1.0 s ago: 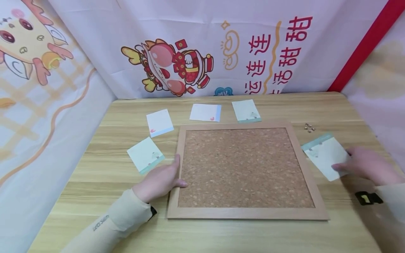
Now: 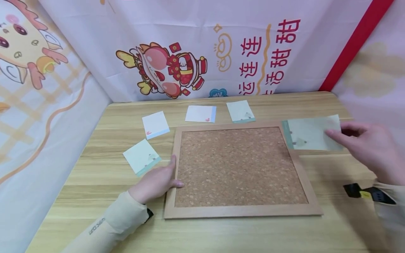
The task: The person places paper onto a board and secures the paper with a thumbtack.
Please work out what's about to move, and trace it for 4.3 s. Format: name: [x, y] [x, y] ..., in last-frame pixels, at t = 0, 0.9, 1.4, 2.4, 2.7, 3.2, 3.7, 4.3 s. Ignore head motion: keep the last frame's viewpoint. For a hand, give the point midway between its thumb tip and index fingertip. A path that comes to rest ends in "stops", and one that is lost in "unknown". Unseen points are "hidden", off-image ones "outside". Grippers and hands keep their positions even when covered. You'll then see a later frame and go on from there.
green note paper: [312, 134] [266, 146] [233, 142] [197, 146] stops
right hand: [324, 132] [274, 134] [239, 127] [203, 134] stops

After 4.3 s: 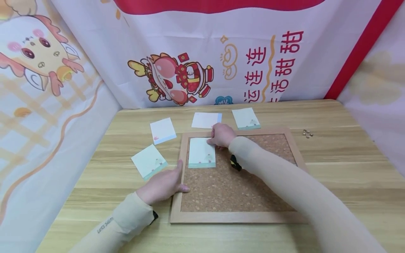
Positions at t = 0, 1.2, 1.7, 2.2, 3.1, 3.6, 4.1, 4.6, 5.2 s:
metal thumbtack: hidden hidden hidden hidden [311, 134] [314, 137] [322, 131] [295, 128] [260, 149]
left hand: [183, 173] [197, 154] [198, 153] [198, 153] [194, 153] stops
right hand: [207, 141] [207, 142] [222, 134] [298, 123] [305, 135] [310, 137] [317, 132] [292, 132] [259, 150]

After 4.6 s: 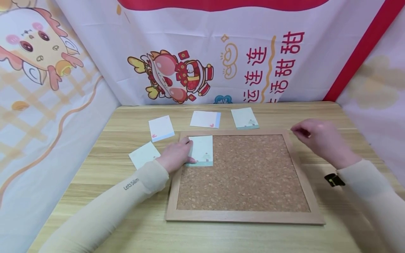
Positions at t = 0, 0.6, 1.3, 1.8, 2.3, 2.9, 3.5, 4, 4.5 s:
metal thumbtack: [292, 129] [257, 149] [242, 170] [240, 176] [232, 136] [207, 133] [200, 142] [199, 143] hidden
left hand: [192, 152] [192, 152] [192, 151] [192, 151] [198, 154] stops
right hand: [290, 133] [256, 150] [243, 175] [241, 183] [229, 138] [206, 134] [197, 141] stops

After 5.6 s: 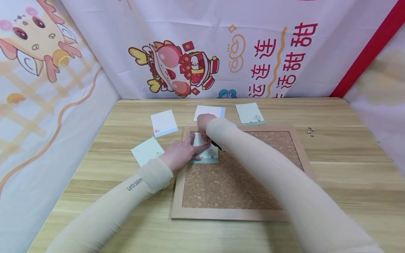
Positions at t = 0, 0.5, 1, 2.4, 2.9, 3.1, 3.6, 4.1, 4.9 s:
green note paper: [208, 151] [208, 150] [208, 155] [236, 152] stops
left hand: [205, 152] [204, 151] [203, 152] [204, 150] [204, 150] [204, 150] [183, 142] [143, 146] [138, 154]
right hand: [201, 134] [203, 135] [202, 136] [293, 137] [286, 131] stops

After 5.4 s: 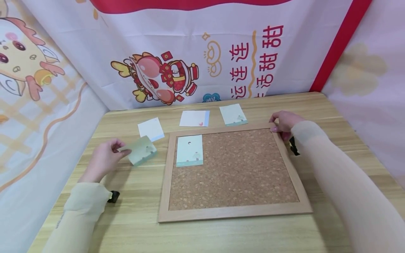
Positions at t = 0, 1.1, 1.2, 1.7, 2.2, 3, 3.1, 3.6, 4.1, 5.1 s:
green note paper: [139, 150] [192, 154] [198, 158] [223, 161] [227, 145] [229, 147] [229, 147] [230, 147] [230, 148] [227, 150]
left hand: [125, 151] [174, 154] [178, 156] [208, 161] [209, 145] [210, 145] [210, 145] [210, 145] [211, 142] [214, 154]

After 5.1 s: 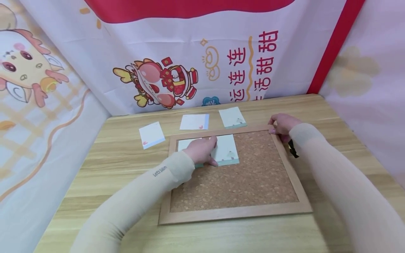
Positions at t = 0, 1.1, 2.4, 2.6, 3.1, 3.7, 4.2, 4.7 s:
metal thumbtack: hidden [290, 130] [269, 124] [258, 128] [234, 142] [217, 153] [211, 162] [223, 136]
right hand: [267, 130] [288, 131] [266, 126] [255, 130] [231, 143] [217, 156] [214, 165] [220, 137]

